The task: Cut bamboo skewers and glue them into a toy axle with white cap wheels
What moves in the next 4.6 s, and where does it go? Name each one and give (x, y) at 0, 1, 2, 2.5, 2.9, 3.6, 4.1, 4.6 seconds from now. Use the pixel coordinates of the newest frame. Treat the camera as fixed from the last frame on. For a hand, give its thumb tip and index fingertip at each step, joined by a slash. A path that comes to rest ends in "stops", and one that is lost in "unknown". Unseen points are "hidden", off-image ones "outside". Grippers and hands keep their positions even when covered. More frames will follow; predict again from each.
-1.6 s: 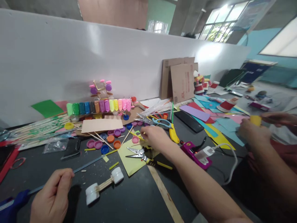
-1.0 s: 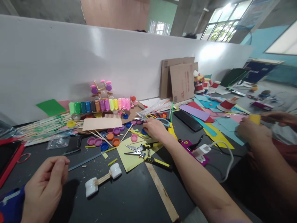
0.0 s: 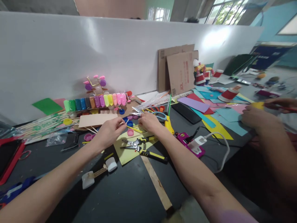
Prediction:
yellow and black snips: (139, 147) (139, 147) (141, 135) (140, 137) stops
short bamboo skewer piece: (125, 123) hidden hidden hidden (127, 178) hidden hidden hidden
left hand: (127, 125)/(124, 129) (77, 134)/(79, 140) unknown
right hand: (138, 125)/(137, 120) (134, 123)/(135, 126) (155, 142)/(157, 142) (137, 148)/(138, 148) (131, 153)/(132, 154) (135, 170)/(135, 172) (132, 168)/(132, 169) (134, 172)/(135, 173)

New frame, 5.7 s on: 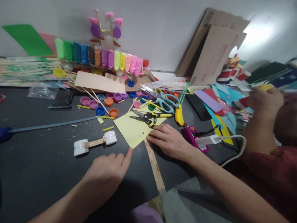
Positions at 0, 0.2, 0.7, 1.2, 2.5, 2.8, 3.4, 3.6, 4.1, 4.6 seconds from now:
left hand: (113, 165)/(130, 151) (113, 165)/(131, 150) (115, 164)/(131, 150) (118, 158)/(129, 145) (114, 160)/(130, 147) stops
right hand: (153, 141)/(146, 140) (155, 139)/(147, 139) (156, 136)/(151, 138) (133, 145)/(133, 147) (136, 154)/(135, 153) (140, 155)/(138, 154) (153, 150)/(148, 152) (150, 141)/(141, 137) (148, 142)/(144, 145) (147, 141)/(142, 140)

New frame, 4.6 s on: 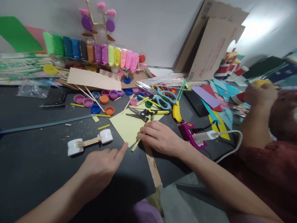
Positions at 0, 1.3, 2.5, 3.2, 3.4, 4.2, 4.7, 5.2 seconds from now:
short bamboo skewer piece: hidden hidden (86, 148) (96, 163) (91, 165) (102, 165) (99, 170) (96, 168)
narrow yellow paper strip: (136, 144) (148, 146) (112, 147) (117, 149) (117, 151) (114, 154) (117, 150) (117, 150)
left hand: (109, 158)/(126, 144) (109, 159)/(126, 145) (107, 142)/(111, 148) (108, 151)/(119, 141) (104, 151)/(117, 147) (112, 159)/(112, 173) (113, 159)/(117, 169) (112, 158)/(113, 168)
right hand: (144, 139)/(139, 137) (151, 136)/(149, 139) (106, 151)/(117, 158) (105, 148)/(105, 161) (108, 145)/(108, 165) (113, 153)/(117, 157) (111, 153)/(112, 142) (113, 151)/(112, 158)

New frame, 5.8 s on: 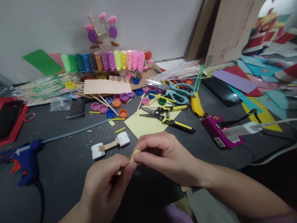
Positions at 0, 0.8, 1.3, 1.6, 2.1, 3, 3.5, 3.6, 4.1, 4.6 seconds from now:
short bamboo skewer piece: (118, 173) (115, 177) (113, 206) (109, 191) (113, 171) (108, 164) (105, 168) (103, 165) (109, 177) (118, 171)
narrow yellow paper strip: (135, 155) (136, 159) (137, 176) (138, 172) (134, 162) (134, 157) (139, 160) (134, 159) (136, 155) (138, 172)
left hand: (131, 162)/(134, 172) (129, 164)/(130, 179) (127, 175)/(142, 173) (129, 169)/(139, 165) (131, 162)/(133, 161) (127, 157)/(130, 162) (128, 160)/(125, 171) (126, 157)/(122, 175) (126, 160)/(133, 170) (143, 181)/(133, 154)
right hand: (132, 156)/(134, 165) (132, 154)/(139, 161) (132, 166)/(138, 171) (134, 164)/(136, 168) (133, 166)/(139, 169) (137, 145)/(146, 152) (136, 151)/(147, 155) (136, 163)/(139, 156) (137, 151)/(134, 157) (137, 160)/(147, 172)

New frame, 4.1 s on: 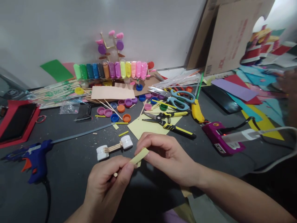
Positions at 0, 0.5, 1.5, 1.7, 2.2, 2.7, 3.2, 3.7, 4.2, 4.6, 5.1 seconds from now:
short bamboo skewer piece: (115, 177) (123, 171) (116, 171) (116, 172) (121, 166) (122, 169) (117, 166) (109, 158) (118, 158) (120, 159) (127, 157)
narrow yellow paper strip: (140, 157) (141, 173) (135, 187) (138, 178) (141, 167) (147, 164) (138, 166) (140, 147) (150, 147) (137, 159) (136, 150)
left hand: (130, 161)/(136, 171) (146, 181)/(136, 155) (137, 170)/(143, 172) (137, 170)/(139, 173) (136, 167)/(136, 173) (139, 169)/(135, 183) (135, 162)/(134, 175) (122, 151)/(122, 161) (128, 151)/(129, 162) (127, 149)/(128, 156) (131, 152)/(129, 156)
right hand: (141, 152)/(138, 158) (141, 161)/(149, 173) (133, 178)/(141, 176) (133, 182)/(137, 172) (136, 167)/(143, 168) (135, 171)/(141, 173) (134, 162)/(141, 167) (140, 146)/(139, 152) (139, 151)/(139, 151) (138, 150)/(143, 152) (140, 140)/(145, 142)

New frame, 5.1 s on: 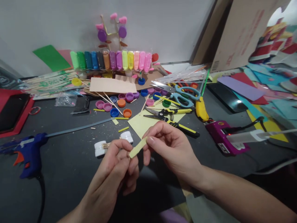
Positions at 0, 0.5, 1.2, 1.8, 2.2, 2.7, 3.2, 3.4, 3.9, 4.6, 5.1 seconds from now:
short bamboo skewer piece: (128, 155) (121, 153) (129, 159) (130, 160) (132, 162) (132, 171) (128, 168) (127, 167) (125, 164) stops
narrow yellow paper strip: (138, 147) (132, 153) (133, 160) (133, 160) (134, 161) (134, 162) (134, 159) (135, 165) (134, 162) (134, 156) (133, 158)
left hand: (132, 149)/(129, 154) (122, 148)/(126, 160) (125, 154)/(129, 162) (128, 154)/(131, 165) (127, 154)/(130, 157) (129, 172)/(122, 194) (131, 169)/(131, 185) (130, 169)/(132, 165) (134, 160)/(136, 167) (133, 155)/(134, 168) (132, 159)/(135, 171)
right hand: (144, 137)/(149, 140) (140, 149)/(143, 149) (136, 158)/(137, 165) (133, 159)/(136, 161) (135, 159)/(137, 162) (135, 173)/(137, 174) (133, 173)/(138, 174) (138, 162)/(141, 168) (136, 158)/(140, 167) (136, 158)/(138, 163) (137, 159)/(141, 164)

